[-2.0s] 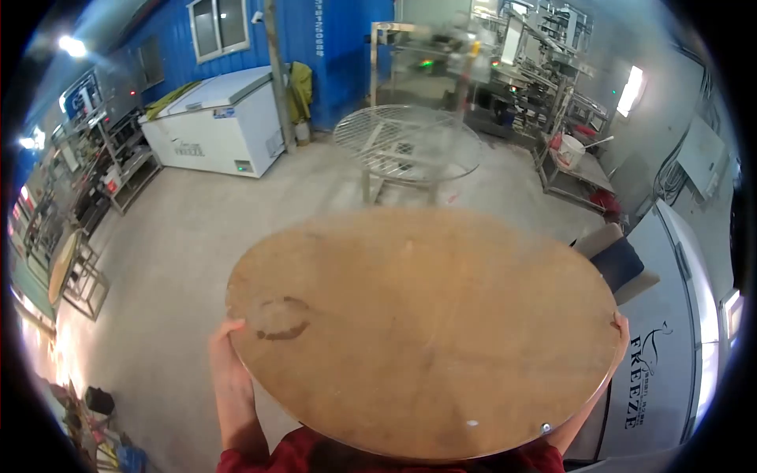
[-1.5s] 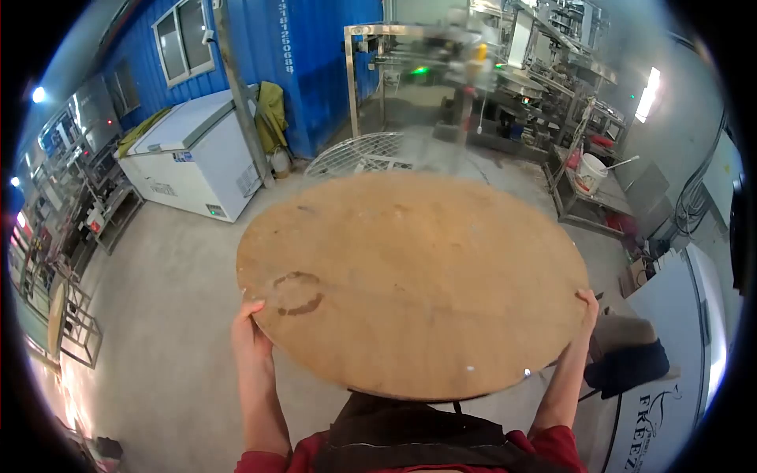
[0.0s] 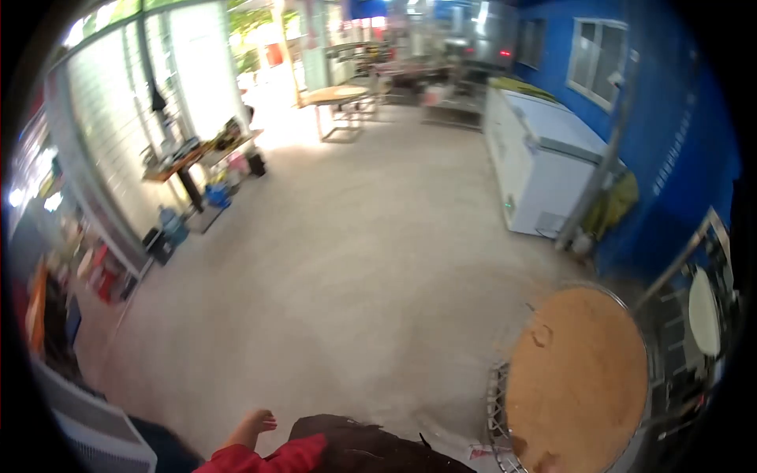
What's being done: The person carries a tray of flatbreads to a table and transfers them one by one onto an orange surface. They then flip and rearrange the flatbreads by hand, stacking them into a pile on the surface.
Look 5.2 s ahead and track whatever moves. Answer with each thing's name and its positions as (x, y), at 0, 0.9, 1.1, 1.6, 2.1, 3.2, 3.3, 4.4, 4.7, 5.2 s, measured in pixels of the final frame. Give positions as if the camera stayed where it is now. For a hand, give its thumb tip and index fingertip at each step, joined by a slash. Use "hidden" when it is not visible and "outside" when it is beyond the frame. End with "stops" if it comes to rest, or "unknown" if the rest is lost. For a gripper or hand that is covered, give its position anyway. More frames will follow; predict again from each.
left hand: (270, 413)/(271, 416) (162, 417)/(163, 420) (136, 409)/(137, 414) (92, 357)/(92, 359) (86, 347)/(88, 349) (58, 319)/(58, 320) (48, 307)/(48, 307) (36, 299)/(35, 299) (34, 300)/(34, 302) (38, 308)/(39, 311)
right hand: (545, 448)/(549, 451) (272, 317)/(276, 311) (169, 268)/(171, 264) (173, 289)/(177, 286) (74, 277)/(74, 277) (63, 275)/(63, 276) (69, 278)/(69, 278) (32, 304)/(32, 304) (29, 307)/(30, 306) unknown

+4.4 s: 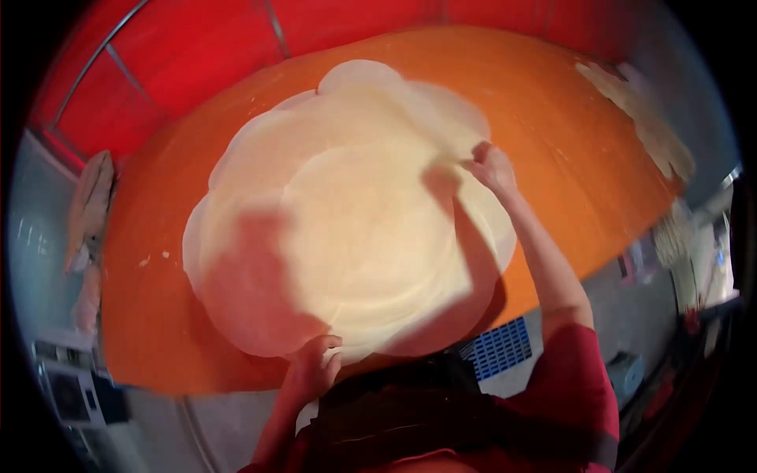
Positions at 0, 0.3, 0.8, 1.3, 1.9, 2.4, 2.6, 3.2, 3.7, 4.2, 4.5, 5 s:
stack of round flatbreads: (440, 128) (439, 90) (410, 91) (407, 36) (375, 142) (357, 216) (358, 221) (328, 222) (340, 231) (333, 229) (284, 174) (241, 281)
left hand: (339, 356)/(339, 344) (400, 283)/(391, 269) (454, 221)/(445, 218) (401, 230)/(402, 228) (315, 276)/(322, 277) (315, 272)/(320, 268) (317, 273)/(321, 270) (291, 267)/(286, 264) (284, 259)/(295, 260) (287, 247)/(306, 255) (228, 298)/(221, 300) (210, 329)/(226, 320)
right hand: (469, 160)/(474, 162) (464, 111)/(468, 113) (441, 106)/(446, 108) (424, 17)/(424, 14) (429, 158)/(419, 156) (350, 276)/(344, 269) (345, 292)/(340, 282) (349, 231)/(335, 218) (341, 305)/(336, 279) (346, 280)/(329, 261) (300, 170)/(288, 164) (270, 323)/(244, 313)

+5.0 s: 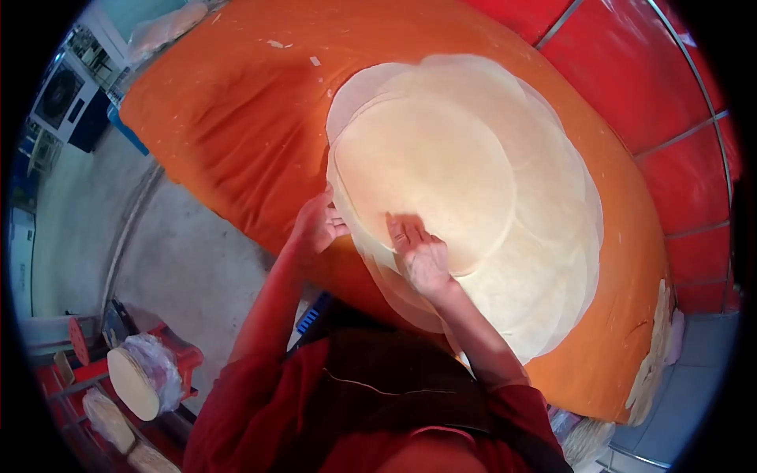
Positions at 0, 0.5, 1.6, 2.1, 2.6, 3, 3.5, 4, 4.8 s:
stack of round flatbreads: (423, 184) (422, 177) (489, 97) (584, 113) (552, 171) (554, 168) (519, 231) (516, 225) (429, 162)
left hand: (330, 184)/(347, 188) (341, 171)/(362, 180) (459, 120)/(463, 106) (492, 164)/(492, 155) (509, 175)/(520, 166) (481, 173)/(483, 160) (440, 199)/(459, 227) (404, 199)/(390, 179) (342, 153)/(364, 158)
right hand: (409, 245)/(398, 213) (396, 239)/(397, 213) (480, 132)/(481, 121) (604, 139)/(605, 129) (519, 199)/(533, 187) (542, 198)/(539, 185) (486, 285)/(494, 262) (543, 264)/(537, 256) (401, 213)/(403, 192)

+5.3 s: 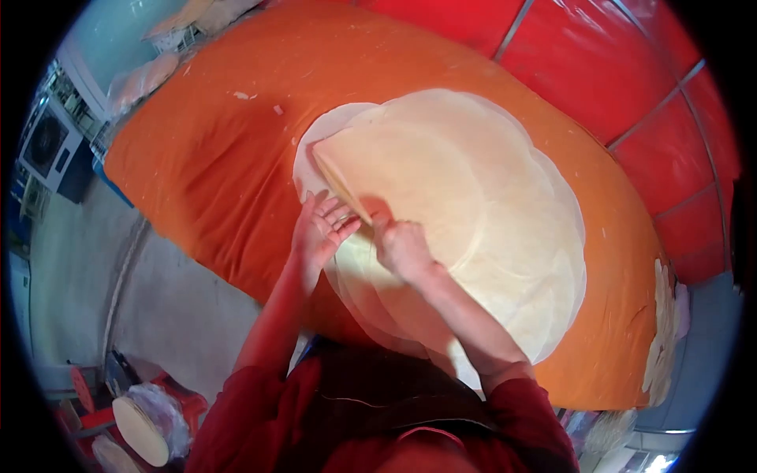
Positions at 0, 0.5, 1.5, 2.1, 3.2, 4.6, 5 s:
stack of round flatbreads: (400, 195) (451, 256) (457, 276) (628, 340) (618, 345) (616, 340) (622, 333)
left hand: (315, 194)/(341, 195) (394, 250)/(391, 239) (378, 244)/(366, 233) (609, 321)/(608, 306) (480, 307)/(480, 297) (596, 318)/(592, 309) (598, 322)/(594, 311)
right hand: (379, 237)/(384, 222) (531, 277)/(532, 272) (523, 291)/(522, 294) (637, 366)/(639, 362) (572, 313)/(570, 308) (613, 381)/(614, 376) (622, 375)/(620, 370)

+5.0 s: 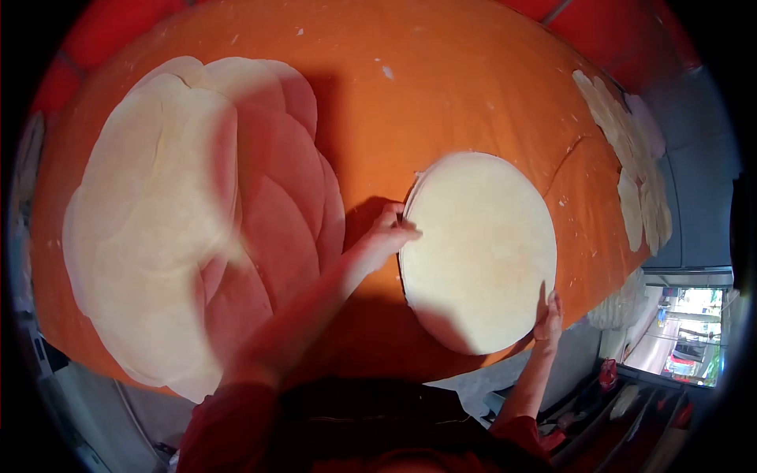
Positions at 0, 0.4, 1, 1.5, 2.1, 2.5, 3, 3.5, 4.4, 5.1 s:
stack of round flatbreads: (479, 252) (478, 247) (367, 295) stops
stack of round flatbreads: hidden hidden hidden hidden (97, 193) (135, 205) (116, 224) (114, 274) (110, 324) (55, 259)
left hand: (417, 240)/(411, 217) (415, 248)/(408, 223) (403, 245)/(383, 222) (148, 287)/(147, 286) (137, 282)/(138, 271) (138, 280)/(133, 268) (131, 283)/(122, 267) (122, 340)/(122, 336) (112, 350)/(125, 362) (91, 313)/(97, 319)
right hand: (557, 290)/(554, 279) (547, 292)/(552, 281) (554, 276)/(566, 268) (207, 248)/(200, 235) (119, 182)/(114, 178) (167, 241)/(154, 229) (149, 265)/(127, 247) (136, 307)/(124, 296) (138, 368)/(129, 353) (70, 277)/(70, 273)

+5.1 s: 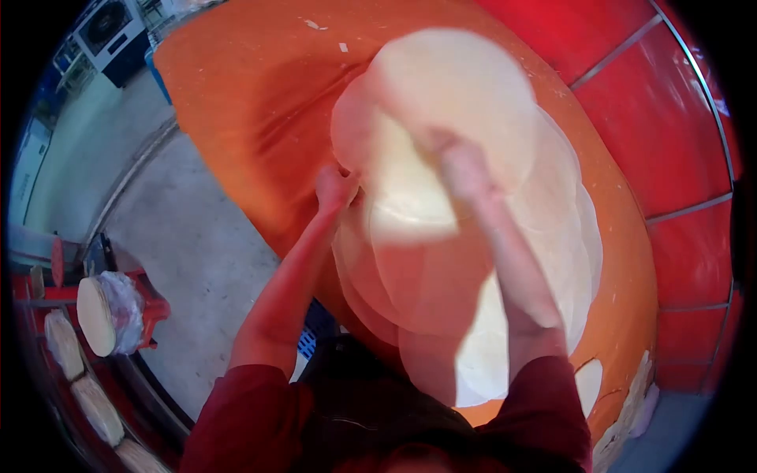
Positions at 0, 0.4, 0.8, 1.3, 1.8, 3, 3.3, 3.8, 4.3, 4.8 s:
stack of round flatbreads: (452, 109) (415, 139) (422, 128) (596, 98) (536, 165) (547, 239) (546, 242) (507, 211) (467, 257) (462, 275)
left hand: (356, 171)/(355, 185) (359, 155)/(361, 160) (368, 152)/(369, 151) (480, 181)/(479, 177) (493, 182)/(498, 168) (494, 258)/(508, 246) (498, 261)/(509, 246) (385, 230)/(383, 230) (389, 246)/(423, 251) (428, 236)/(448, 238)
right hand: (445, 150)/(440, 142) (393, 184)/(393, 162) (422, 163)/(426, 146) (603, 128)/(600, 113) (516, 196)/(523, 181) (514, 279)/(526, 262) (524, 275)/(532, 261) (513, 263)/(512, 266) (433, 306)/(440, 283) (492, 381)/(489, 367)

